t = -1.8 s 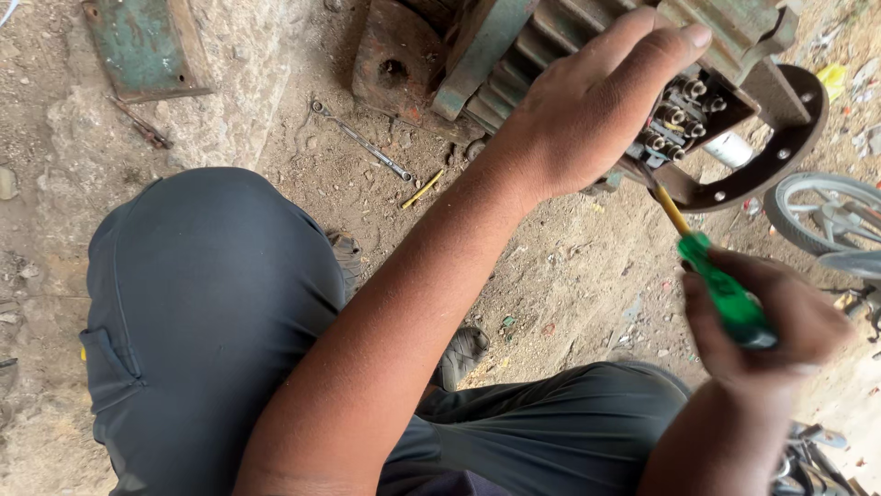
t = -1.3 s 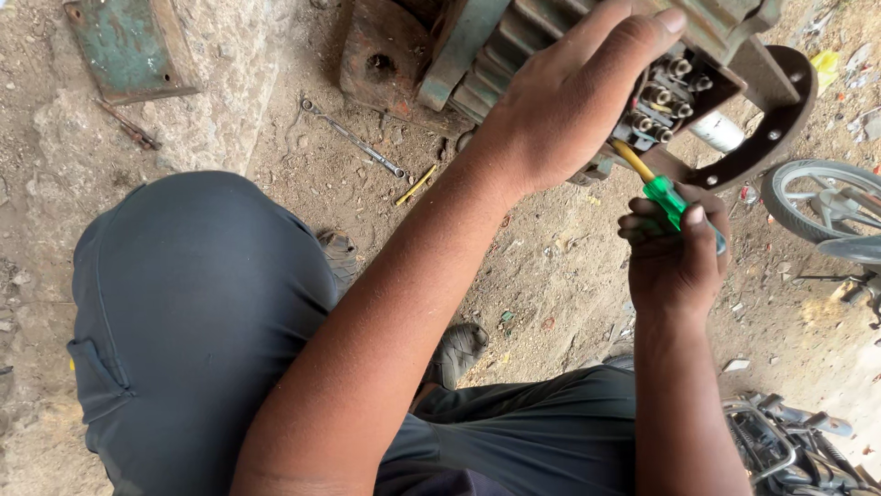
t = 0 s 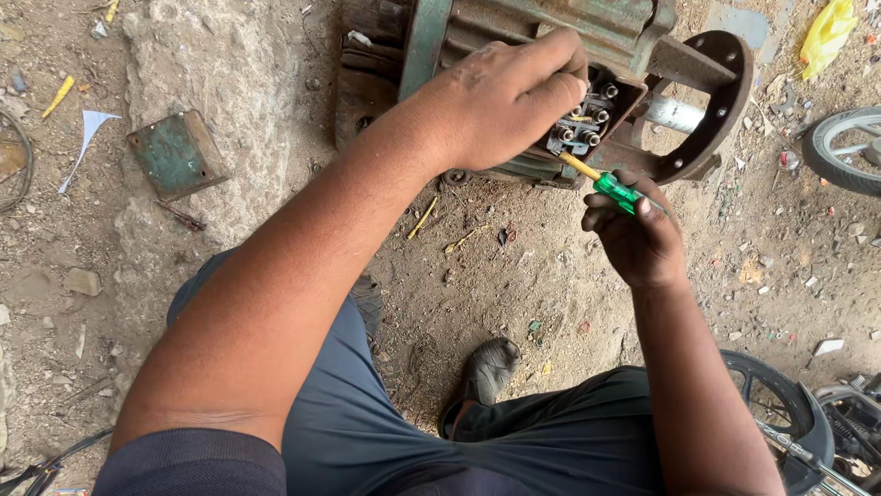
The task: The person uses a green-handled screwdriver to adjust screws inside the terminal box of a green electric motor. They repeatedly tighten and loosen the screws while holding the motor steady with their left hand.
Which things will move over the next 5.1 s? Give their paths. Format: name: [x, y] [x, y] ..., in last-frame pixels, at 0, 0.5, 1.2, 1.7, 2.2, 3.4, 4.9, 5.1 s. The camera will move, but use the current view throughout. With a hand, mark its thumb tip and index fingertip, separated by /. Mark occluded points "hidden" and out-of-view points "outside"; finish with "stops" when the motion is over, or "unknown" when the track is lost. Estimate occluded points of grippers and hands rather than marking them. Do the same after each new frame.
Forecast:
green-handled screwdriver: [607, 186] [608, 244] [619, 189] [580, 173] [607, 155] [660, 191] [632, 238] [618, 234]
left hand: [578, 82]/[566, 79] [580, 72]/[579, 68] [591, 69]/[589, 68] [587, 53]/[582, 66] [589, 46]/[585, 50] [617, 19]/[589, 72] [554, 123]/[558, 82] [535, 101]/[556, 81]
right hand: [648, 202]/[619, 176] [611, 278]/[652, 254] [641, 189]/[647, 168] [580, 196]/[594, 167] [598, 181]/[608, 153] [698, 200]/[687, 206] [638, 262]/[660, 243] [621, 258]/[643, 237]

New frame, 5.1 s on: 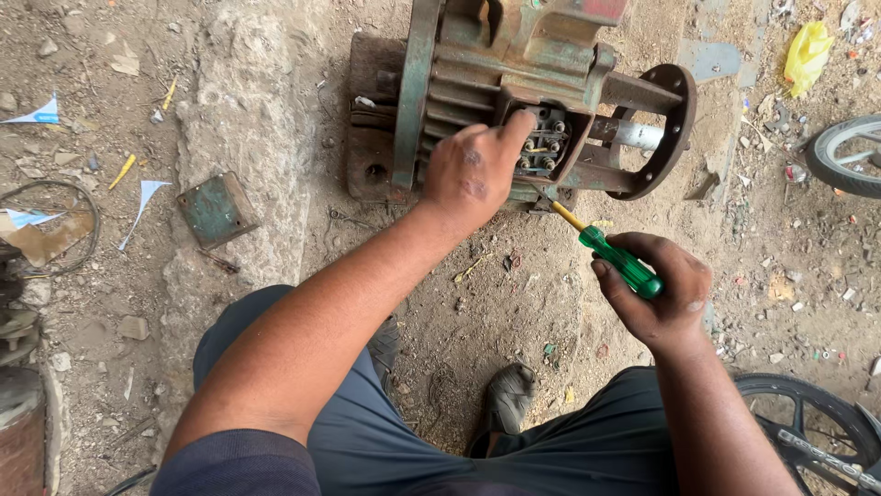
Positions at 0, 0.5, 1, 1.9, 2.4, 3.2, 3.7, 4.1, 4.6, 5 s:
green-handled screwdriver: [595, 240] [565, 238] [521, 223] [505, 290] [497, 288] [498, 302] [502, 314] [518, 330] [500, 323] [520, 315]
green electric motor: [520, 99] hidden hidden [528, 117] [525, 143] [531, 154] [528, 161] stops
right hand: [600, 261]/[616, 240] [560, 261]/[585, 246] [516, 235]/[537, 228] [503, 322]/[512, 287] [493, 325]/[502, 290] [491, 339]/[500, 302] [497, 336]/[510, 307] [510, 341]/[521, 317] [497, 346]/[511, 317] [512, 339]/[518, 308]

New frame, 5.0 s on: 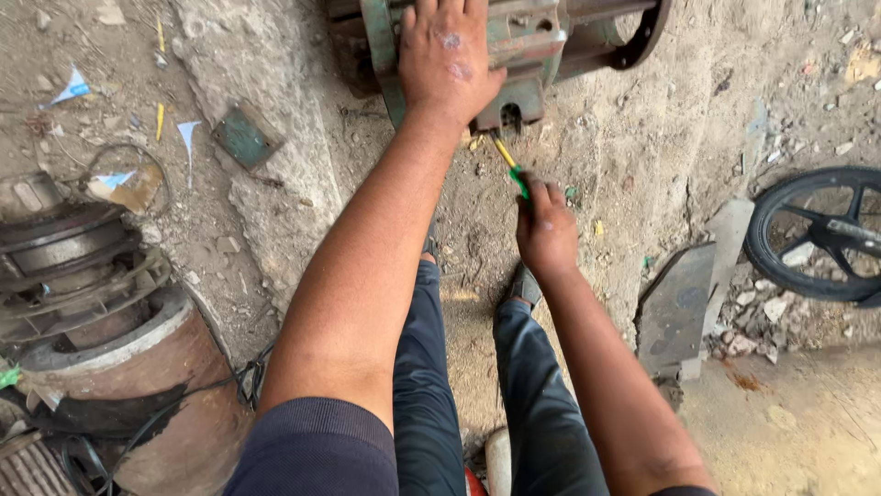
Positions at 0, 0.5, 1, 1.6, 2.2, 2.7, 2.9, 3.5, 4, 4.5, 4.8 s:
green-handled screwdriver: [518, 175] [510, 168] [510, 195] [518, 187] [520, 180] [515, 180] [508, 176] [517, 192] [509, 171] [526, 183] [520, 187]

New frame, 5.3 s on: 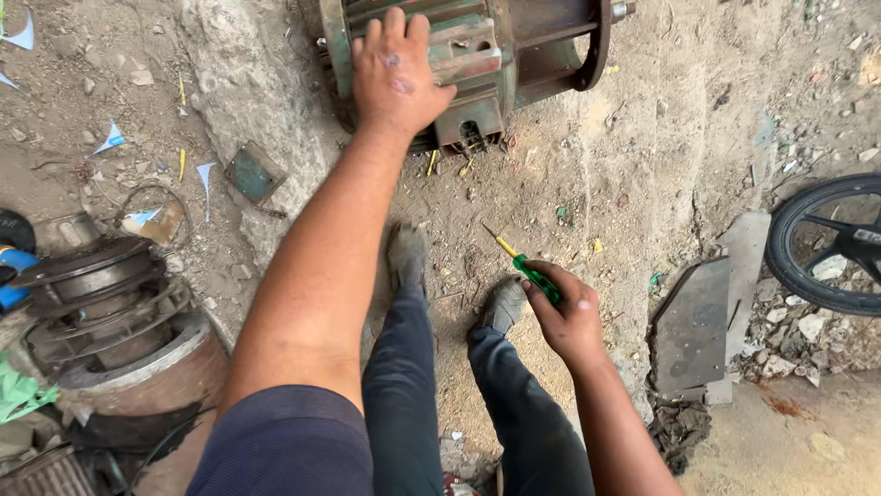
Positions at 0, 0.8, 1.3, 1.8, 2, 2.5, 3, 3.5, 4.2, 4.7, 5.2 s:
green-handled screwdriver: [522, 263] [559, 166] [539, 154] [542, 134] [530, 150] [533, 102] [517, 77] [527, 93] [513, 83] [503, 115] [504, 108]
green electric motor: [454, 50] [445, 2] [445, 8] outside stops
left hand: [449, 91]/[420, 37] outside outside [448, 87]/[427, 9] [442, 80]/[425, 11] [430, 69]/[419, 9] [433, 67]/[417, 10] [431, 65]/[421, 9] [427, 68]/[419, 8] [423, 67]/[416, 9] [419, 71]/[412, 11]
right hand: [528, 287]/[531, 265] [547, 180]/[558, 163] [524, 171]/[535, 154] [536, 150]/[549, 135] [527, 169]/[538, 148] [535, 132]/[540, 109] [519, 107]/[514, 70] [528, 129]/[523, 93] [518, 116]/[518, 87] [506, 145]/[504, 117] [502, 137]/[503, 112]

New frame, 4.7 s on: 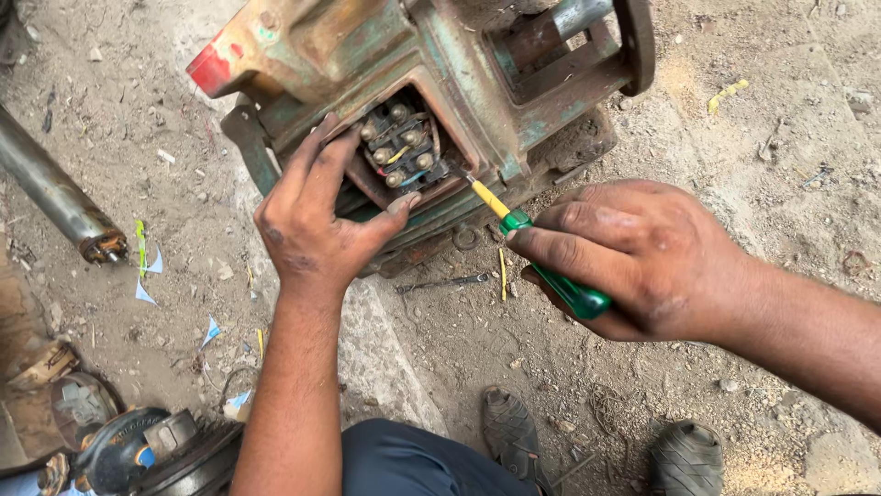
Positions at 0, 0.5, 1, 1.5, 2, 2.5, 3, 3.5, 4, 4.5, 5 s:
green-handled screwdriver: [520, 229] [513, 219] [508, 222] [496, 237] [504, 227] [505, 222] [499, 237] [488, 239] [490, 239] [491, 213] [495, 204]
left hand: [401, 194]/[353, 132] [398, 201]/[350, 136] [398, 201]/[352, 134] [407, 199]/[356, 132] [415, 199]/[360, 129] [416, 199]/[361, 129] [420, 199]/[363, 129] [420, 203]/[363, 128] [425, 202]/[364, 127] stops
right hand: [544, 273]/[519, 234] [531, 264]/[509, 228] [526, 256]/[506, 227] [525, 291]/[493, 248] [519, 287]/[496, 227] [515, 273]/[508, 225] [508, 275]/[509, 241] [502, 277]/[487, 232] [501, 279]/[486, 233] [499, 266]/[492, 222] [502, 252]/[505, 202]

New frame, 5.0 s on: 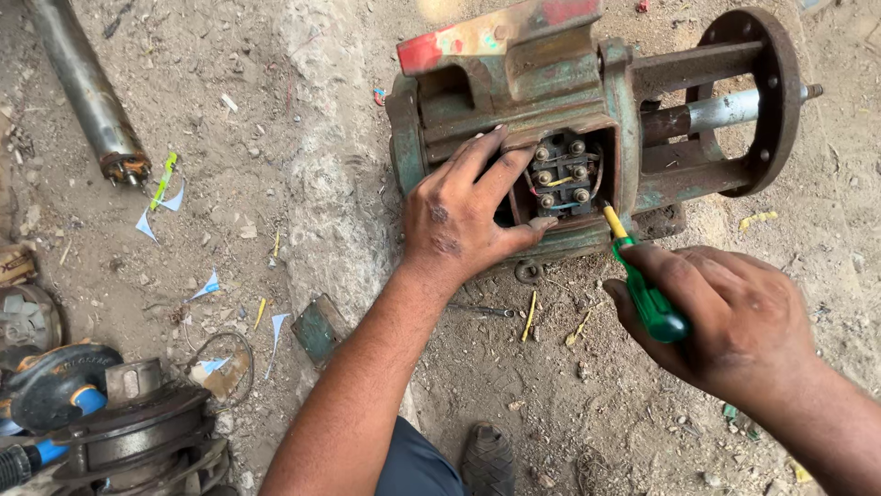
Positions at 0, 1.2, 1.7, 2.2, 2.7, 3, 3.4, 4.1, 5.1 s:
green-handled screwdriver: [628, 251] [699, 242] [693, 247] [614, 266] [642, 262] [633, 264] [657, 250] [699, 226] [718, 211]
right hand: [617, 295]/[641, 252] [689, 270]/[710, 244] [669, 280]/[709, 251] [608, 310]/[615, 275] [643, 295]/[660, 255] [639, 288]/[656, 256] [648, 267]/[673, 238] [708, 245]/[723, 212] [730, 231]/[740, 208]

